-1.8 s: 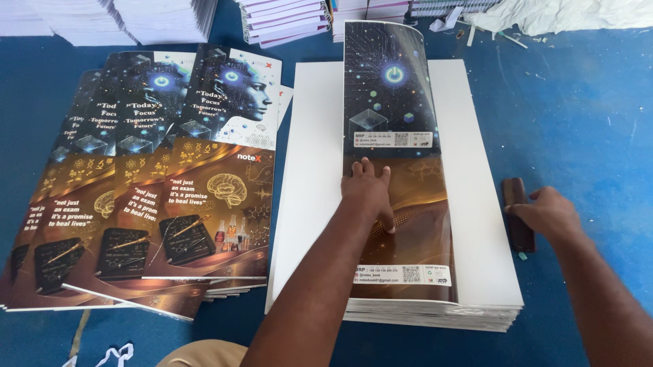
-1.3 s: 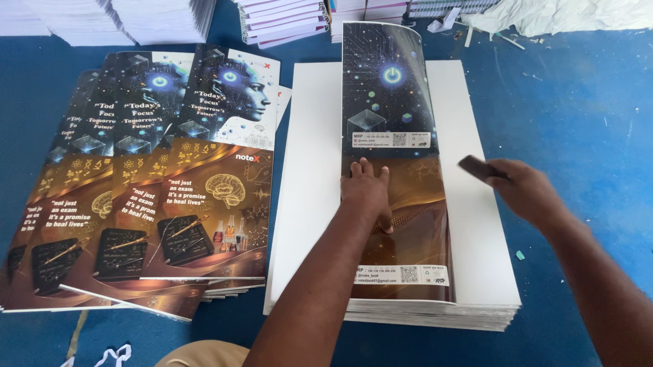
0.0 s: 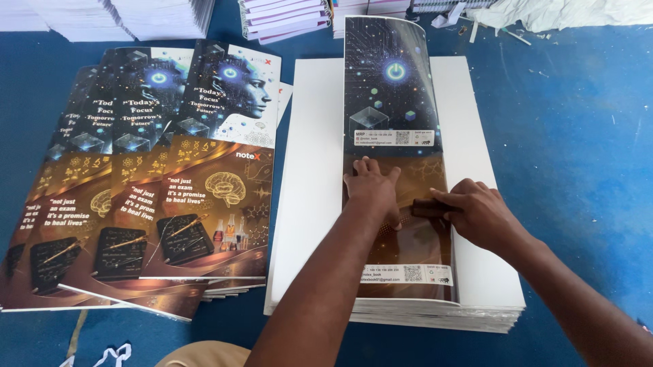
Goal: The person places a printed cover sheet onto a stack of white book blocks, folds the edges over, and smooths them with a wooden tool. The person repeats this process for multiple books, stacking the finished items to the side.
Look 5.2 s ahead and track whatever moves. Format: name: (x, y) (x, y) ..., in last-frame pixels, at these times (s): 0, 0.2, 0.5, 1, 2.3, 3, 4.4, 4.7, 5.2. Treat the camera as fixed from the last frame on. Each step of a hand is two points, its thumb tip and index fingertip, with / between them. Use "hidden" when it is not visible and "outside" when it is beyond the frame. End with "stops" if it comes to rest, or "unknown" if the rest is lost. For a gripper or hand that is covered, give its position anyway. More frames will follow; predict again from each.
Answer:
dark wooden smoothing tool: (441, 210) (440, 204) (444, 193) (441, 168) (438, 125) (439, 106) (438, 81) (437, 75) (436, 64)
right hand: (448, 210)/(434, 191) (445, 209)/(438, 189) (450, 196)/(441, 180) (446, 174)/(440, 155) (445, 134)/(441, 113) (442, 116)/(443, 96) (439, 91)/(441, 74) (438, 85)/(442, 68) (437, 76)/(442, 58)

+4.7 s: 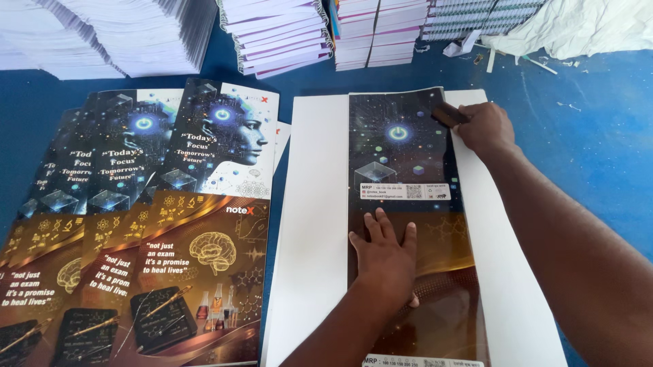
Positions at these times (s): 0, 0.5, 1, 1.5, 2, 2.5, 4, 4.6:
dark wooden smoothing tool: (456, 119) (455, 107) (455, 101) (453, 103) (449, 121) (450, 140) (455, 189) (457, 208)
right hand: (457, 128)/(461, 109) (455, 118)/(460, 98) (454, 111)/(461, 92) (451, 111)/(455, 91) (453, 130)/(450, 110) (454, 149)/(450, 128) (458, 199)/(452, 175) (462, 215)/(454, 191)

